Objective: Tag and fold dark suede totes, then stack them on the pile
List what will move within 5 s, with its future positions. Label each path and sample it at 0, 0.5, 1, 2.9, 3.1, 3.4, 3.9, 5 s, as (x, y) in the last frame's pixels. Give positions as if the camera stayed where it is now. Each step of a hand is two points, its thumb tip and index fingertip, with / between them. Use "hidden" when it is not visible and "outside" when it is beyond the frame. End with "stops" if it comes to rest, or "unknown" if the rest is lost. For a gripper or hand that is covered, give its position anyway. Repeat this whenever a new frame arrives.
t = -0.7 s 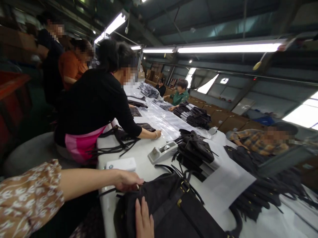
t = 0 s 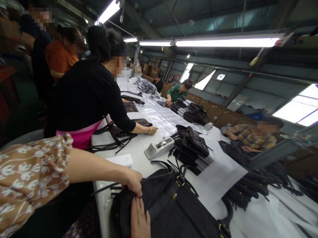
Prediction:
dark suede tote bag: (171, 213) (176, 220) (175, 221) outside outside outside outside outside
left hand: (141, 197)/(138, 191) (135, 196)/(124, 195) (130, 197)/(118, 199) outside/(218, 225) outside/(163, 222) (120, 230)/(140, 203) (123, 232)/(141, 209) (173, 214)/(166, 222)
right hand: (135, 217)/(131, 199) outside/(125, 203) outside/(121, 205) unknown

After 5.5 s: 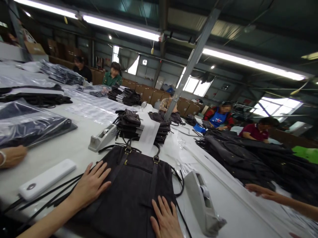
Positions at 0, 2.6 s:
left hand: (109, 182)/(111, 170) (112, 210)/(125, 199)
right hand: (152, 218)/(151, 200) (142, 142)/(143, 146)

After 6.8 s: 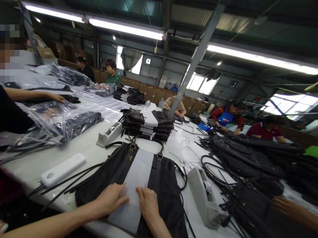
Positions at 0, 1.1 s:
left hand: (127, 197)/(123, 196) (130, 183)/(126, 183)
right hand: (140, 187)/(137, 196) (143, 180)/(148, 174)

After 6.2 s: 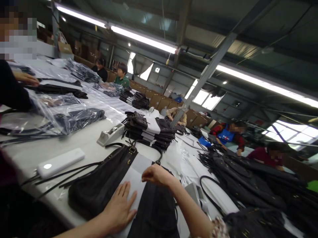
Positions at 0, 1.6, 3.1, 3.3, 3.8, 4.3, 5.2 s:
white wrapping paper strip: (132, 188) (130, 194) (132, 194) (132, 196) (133, 190) (132, 182) (132, 179)
piece of clear tape: (139, 176) (133, 178) (133, 178) (133, 178) hidden hidden hidden
piece of clear tape: hidden (222, 230) hidden outside (141, 178) (138, 174) (139, 169)
left hand: (137, 211)/(137, 192) (132, 213)/(134, 196) (130, 213)/(134, 197) (133, 212)/(136, 196) (136, 211)/(137, 192) stops
right hand: (142, 180)/(142, 182) (225, 221)/(222, 226) unknown

